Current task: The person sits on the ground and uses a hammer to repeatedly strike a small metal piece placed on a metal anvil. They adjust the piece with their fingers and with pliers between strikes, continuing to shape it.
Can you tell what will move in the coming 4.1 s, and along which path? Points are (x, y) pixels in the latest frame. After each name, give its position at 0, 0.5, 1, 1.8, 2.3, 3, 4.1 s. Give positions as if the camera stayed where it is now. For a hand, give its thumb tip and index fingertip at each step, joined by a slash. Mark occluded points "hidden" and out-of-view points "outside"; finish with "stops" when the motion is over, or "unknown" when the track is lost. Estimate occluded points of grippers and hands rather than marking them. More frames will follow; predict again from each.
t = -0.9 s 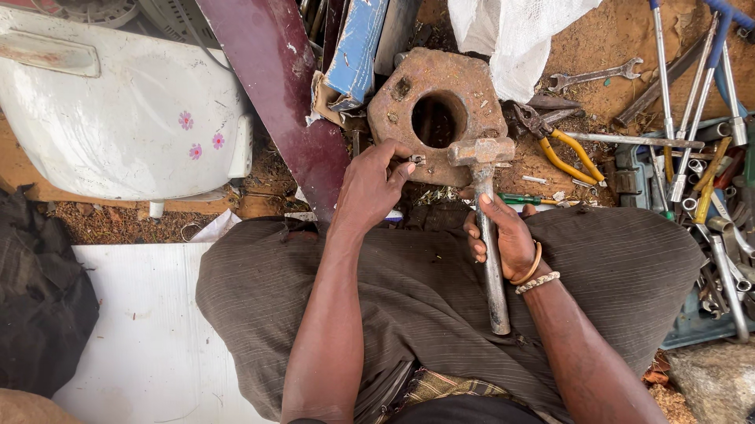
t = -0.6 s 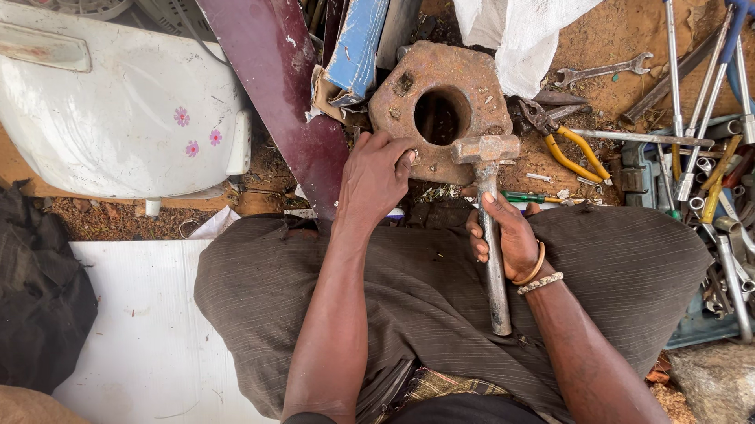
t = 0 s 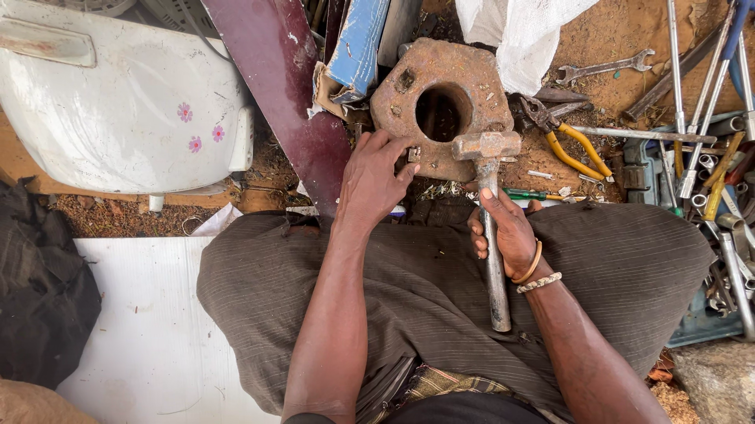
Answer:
flat steel chisel: hidden hidden (365, 183) (364, 158) (507, 110) (538, 163) (528, 160)
left hand: (417, 169)/(409, 139) (410, 168)/(411, 140) (373, 159)/(363, 163) (371, 160)/(362, 165) (500, 143)/(498, 93) (540, 174)/(546, 132) (530, 161)/(522, 134)
right hand: (485, 187)/(464, 185) (483, 187)/(463, 186) (482, 188)/(462, 186) (479, 183)/(460, 181) (482, 184)/(464, 183) (483, 175)/(460, 194) (481, 172)/(460, 187)

